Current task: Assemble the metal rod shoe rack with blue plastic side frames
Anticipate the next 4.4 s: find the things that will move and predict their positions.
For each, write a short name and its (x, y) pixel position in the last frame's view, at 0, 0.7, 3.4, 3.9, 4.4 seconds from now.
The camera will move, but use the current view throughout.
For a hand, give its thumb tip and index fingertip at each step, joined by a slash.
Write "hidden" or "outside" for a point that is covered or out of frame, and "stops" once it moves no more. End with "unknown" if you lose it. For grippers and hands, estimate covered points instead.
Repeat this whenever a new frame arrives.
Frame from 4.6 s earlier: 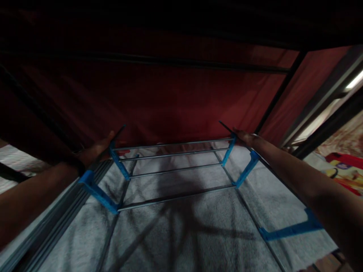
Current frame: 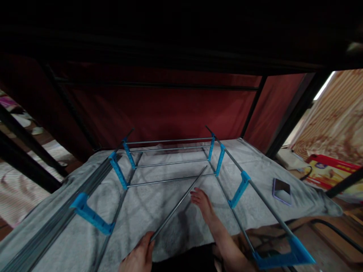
gray metal rod: hidden (165, 177) (173, 159) stops
right hand: (199, 192)/(195, 190) (178, 172)/(179, 171) (174, 158)/(176, 160) stops

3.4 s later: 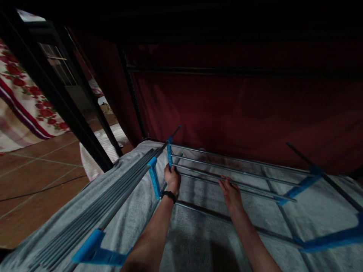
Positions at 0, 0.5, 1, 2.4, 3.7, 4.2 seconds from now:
gray metal rod: (224, 181) (226, 177) (222, 178) (222, 174) stops
right hand: (227, 181)/(228, 184) (226, 176)/(226, 178) (225, 177)/(226, 179) (277, 199)/(273, 196) (287, 197)/(284, 189) (286, 197)/(282, 191)

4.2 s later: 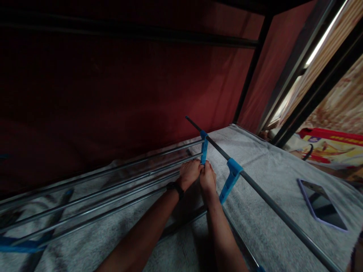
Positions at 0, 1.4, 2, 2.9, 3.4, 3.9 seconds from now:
metal shoe rack with blue plastic side frames: (164, 225) (155, 230) (151, 235) (150, 237) stops
gray metal rod: (139, 190) (129, 194) stops
left hand: (201, 166)/(200, 168) (193, 178)/(198, 166) (156, 196)/(161, 190) (156, 197)/(164, 188) stops
right hand: (204, 169)/(201, 165) (201, 172)/(200, 164) (205, 181)/(200, 171) stops

